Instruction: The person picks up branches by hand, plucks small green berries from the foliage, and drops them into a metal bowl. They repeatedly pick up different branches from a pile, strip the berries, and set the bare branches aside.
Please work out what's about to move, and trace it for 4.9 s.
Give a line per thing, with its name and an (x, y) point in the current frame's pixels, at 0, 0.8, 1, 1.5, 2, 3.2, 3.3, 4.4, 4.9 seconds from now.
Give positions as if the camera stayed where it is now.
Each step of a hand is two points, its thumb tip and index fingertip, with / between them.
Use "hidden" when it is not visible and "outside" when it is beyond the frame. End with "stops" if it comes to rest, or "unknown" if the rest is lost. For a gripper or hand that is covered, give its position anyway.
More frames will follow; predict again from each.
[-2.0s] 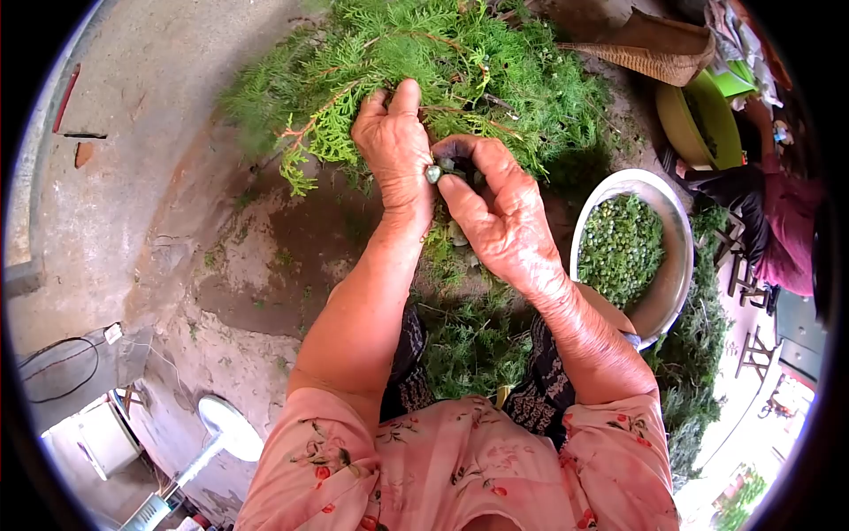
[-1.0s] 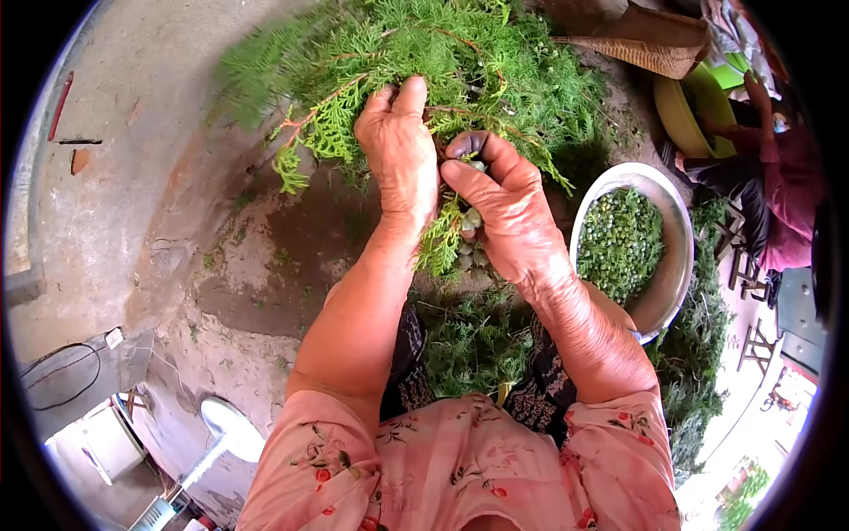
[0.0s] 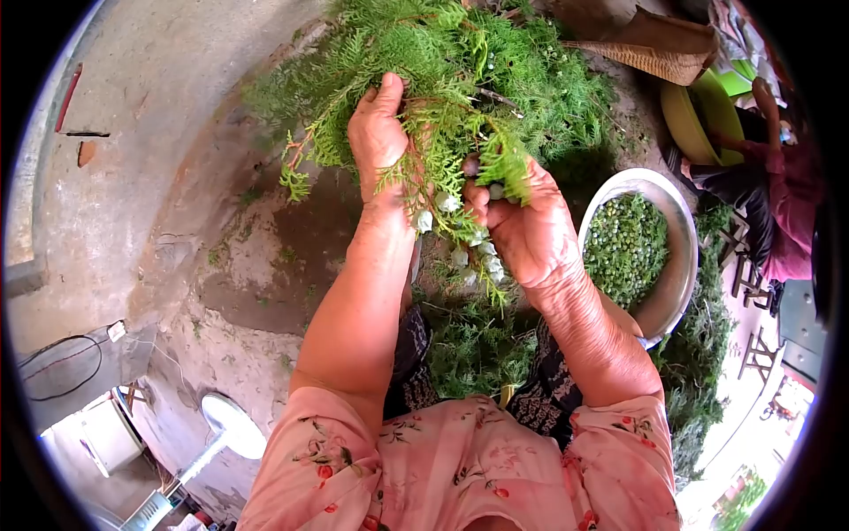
green cypress branch: (398, 100) (382, 101) (380, 107) (371, 84) (384, 98) (448, 117) (450, 120) (577, 164) (560, 124)
handful of small green berries: (494, 191) (489, 219) (491, 221) (451, 202) hidden hidden hidden hidden hidden
left hand: (390, 75)/(408, 83) (356, 76)/(376, 83) (349, 83)/(374, 92) (370, 69)/(384, 89) (359, 77)/(377, 83) (412, 90)/(433, 101) (414, 92)/(434, 101) (503, 108)/(497, 128) (534, 125)/(521, 104)
right hand: (510, 149)/(487, 142) (472, 169)/(460, 188) (493, 154)/(473, 167) (432, 225)/(446, 172) (528, 151)/(522, 151) (690, 178)/(691, 175) (688, 174)/(686, 171) (590, 144)/(570, 103) (546, 133)/(583, 182)

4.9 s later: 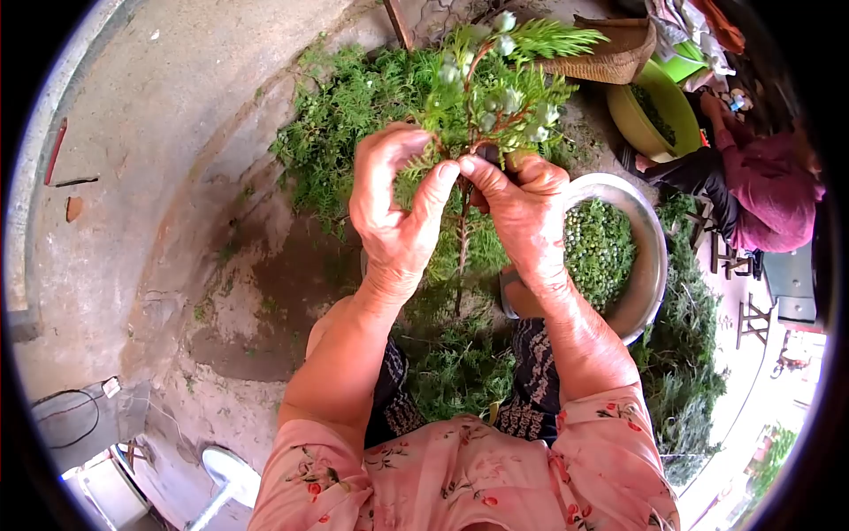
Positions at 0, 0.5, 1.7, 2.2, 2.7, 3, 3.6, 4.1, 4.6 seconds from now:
green cypress branch: (472, 153) (467, 156) (450, 160) (453, 167) (449, 159) (456, 167) stops
left hand: (448, 158)/(433, 144) (452, 172)/(443, 158) (445, 146)/(450, 148) (443, 152)/(446, 158) (451, 159)/(455, 170) (469, 166)/(471, 178) (445, 157)/(451, 165) stops
right hand: (465, 163)/(504, 198) (452, 176)/(450, 174) (457, 153)/(460, 142) (472, 146)/(462, 160) (467, 150)/(467, 131) (474, 144)/(475, 146) (499, 134)/(492, 148) (473, 143)/(469, 141) (486, 137)/(475, 143)

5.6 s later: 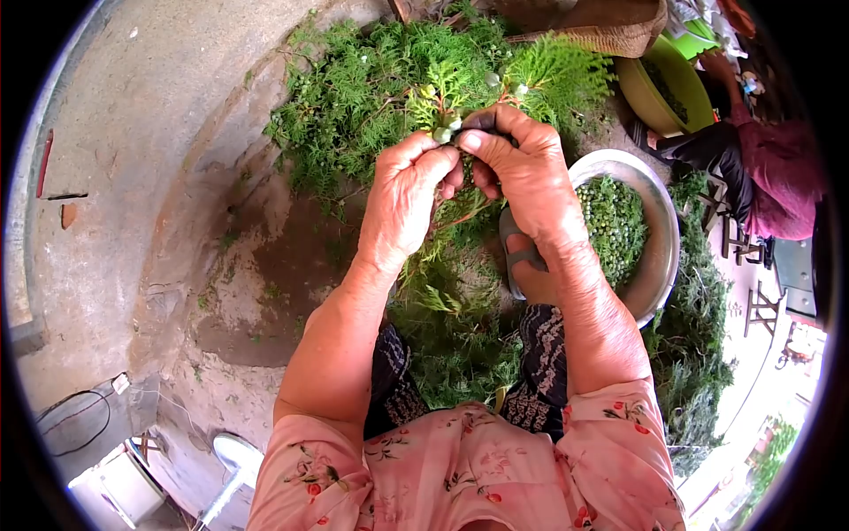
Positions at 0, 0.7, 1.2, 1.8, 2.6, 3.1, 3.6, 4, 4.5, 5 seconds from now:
handful of small green berries: hidden hidden hidden (491, 157) (483, 170) (491, 163) (499, 156) (491, 157) (520, 146) (499, 175)
left hand: (453, 151)/(460, 163) (440, 131)/(443, 138) (453, 135)/(454, 139) (452, 139)/(451, 137) (446, 137)/(443, 133) (456, 146)/(455, 141) (448, 143)/(452, 140) (448, 144)/(451, 137) (450, 141)/(448, 150) (464, 155)/(463, 147)
right hand: (467, 136)/(463, 139) (481, 114)/(467, 119) (468, 116)/(456, 116) (481, 121)/(475, 127) (472, 121)/(454, 111) (470, 123)/(457, 124) (499, 108)/(474, 112) (479, 118)/(468, 122) (519, 100)/(491, 103) (483, 127)/(465, 115)

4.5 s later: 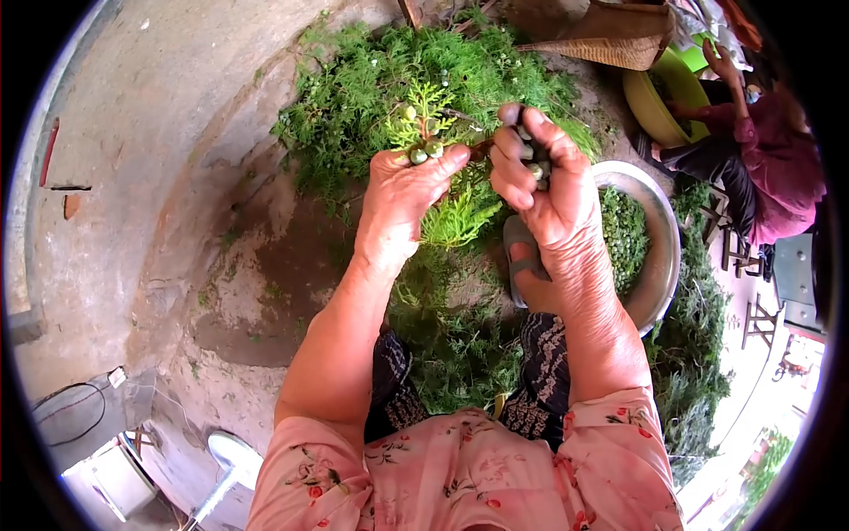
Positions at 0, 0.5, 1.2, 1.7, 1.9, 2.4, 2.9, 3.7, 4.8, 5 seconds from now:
green cypress branch: (454, 175) (469, 182) (468, 189) (476, 220) (474, 225) (470, 210) (465, 205) (473, 215) (438, 158) (438, 151)
handful of small green berries: (533, 159) (511, 187) (512, 165) (525, 160) (530, 159) (542, 155) (490, 169) (492, 173) hidden hidden
left hand: (465, 151)/(461, 160) (477, 165)/(476, 157) (478, 176)/(471, 172) (487, 220)/(469, 213) (481, 230)/(463, 217) (489, 195)/(470, 199) (474, 181)/(464, 188) (475, 191)/(464, 204) (422, 121)/(423, 131) (418, 115)/(420, 117)
right hand: (534, 114)/(507, 115) (498, 139)/(480, 125) (511, 125)/(492, 134) (495, 143)/(485, 141) (470, 172)/(461, 168) (546, 109)/(534, 115) (465, 188)/(465, 154) (470, 192)/(470, 172) (585, 153)/(581, 147) (634, 185)/(632, 170)

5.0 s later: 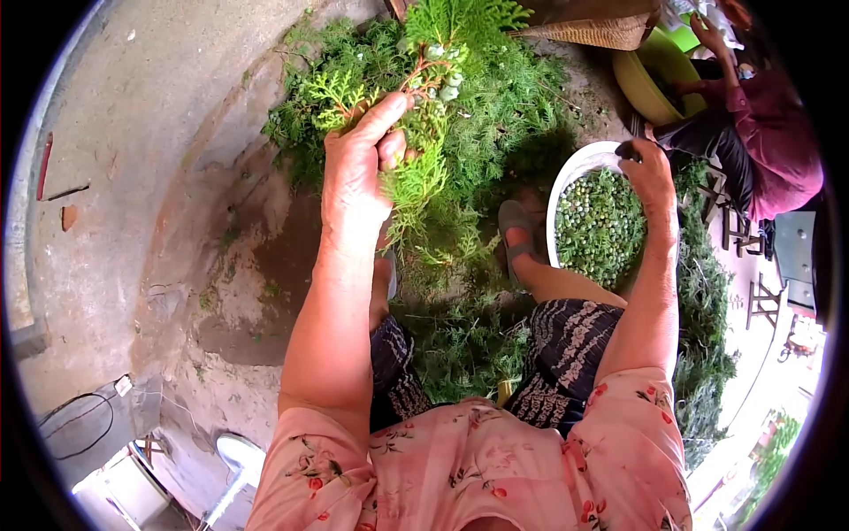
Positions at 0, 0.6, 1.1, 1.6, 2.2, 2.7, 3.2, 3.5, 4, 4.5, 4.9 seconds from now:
green cypress branch: (419, 133) (425, 159) (420, 321) (442, 431) (454, 388) (418, 385) (404, 389) (405, 386) (404, 380) (415, 385) (412, 392)
handful of small green berries: hidden hidden hidden hidden hidden hidden hidden hidden hidden (460, 390) (456, 411)
left hand: (397, 99)/(399, 100) (405, 134)/(412, 139) (405, 309)/(414, 311) (427, 434)/(424, 430) (460, 406)/(462, 401) (421, 392)/(422, 389) (413, 397)/(414, 391) (411, 391)/(414, 394) (414, 385)/(415, 389) (432, 388)/(428, 380) (430, 402)/(429, 376)
right hand: (626, 161)/(624, 146) (655, 190)/(656, 186) (689, 237)/(693, 234) (475, 476)/(491, 465) (462, 395)/(472, 373) (467, 401)/(463, 391) (427, 421)/(427, 385) (423, 414)/(419, 392) (438, 401)/(429, 381) (444, 395)/(449, 377) (460, 396)/(437, 381)

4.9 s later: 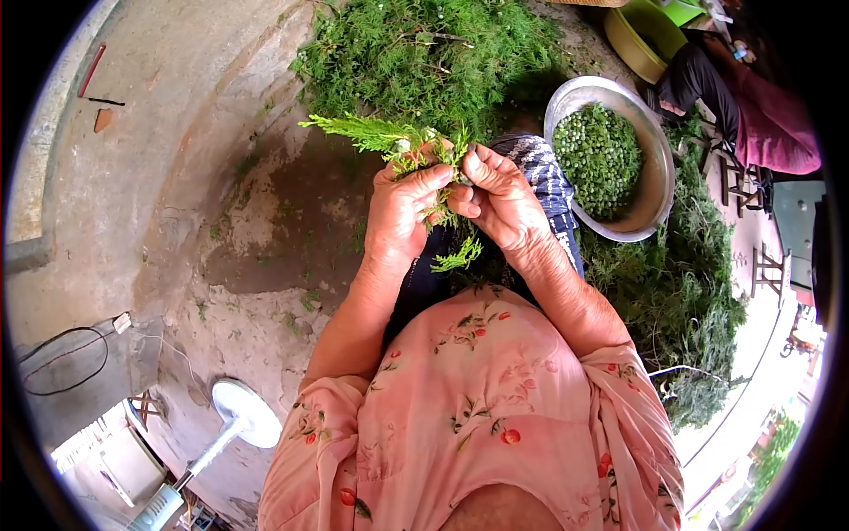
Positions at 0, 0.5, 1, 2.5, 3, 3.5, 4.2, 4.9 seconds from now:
green cypress branch: (427, 162) (422, 176) (442, 168) (453, 153) (456, 156) (457, 164) (464, 184) (452, 161)
handful of small green berries: (470, 181) (485, 172) hidden hidden hidden hidden hidden (527, 201)
left hand: (445, 168)/(444, 149) (449, 175)/(443, 157) (450, 161)/(451, 156) (462, 164)/(453, 152) (447, 154)/(444, 148) (456, 166)/(458, 162) (457, 184)/(461, 167) (443, 157)/(441, 145)
right hand: (473, 152)/(450, 146) (488, 150)/(472, 138) (488, 146)/(483, 152) (465, 143)/(459, 134) (493, 140)/(491, 131) (470, 144)/(470, 144) (456, 167)/(471, 133) (514, 159)/(510, 165)

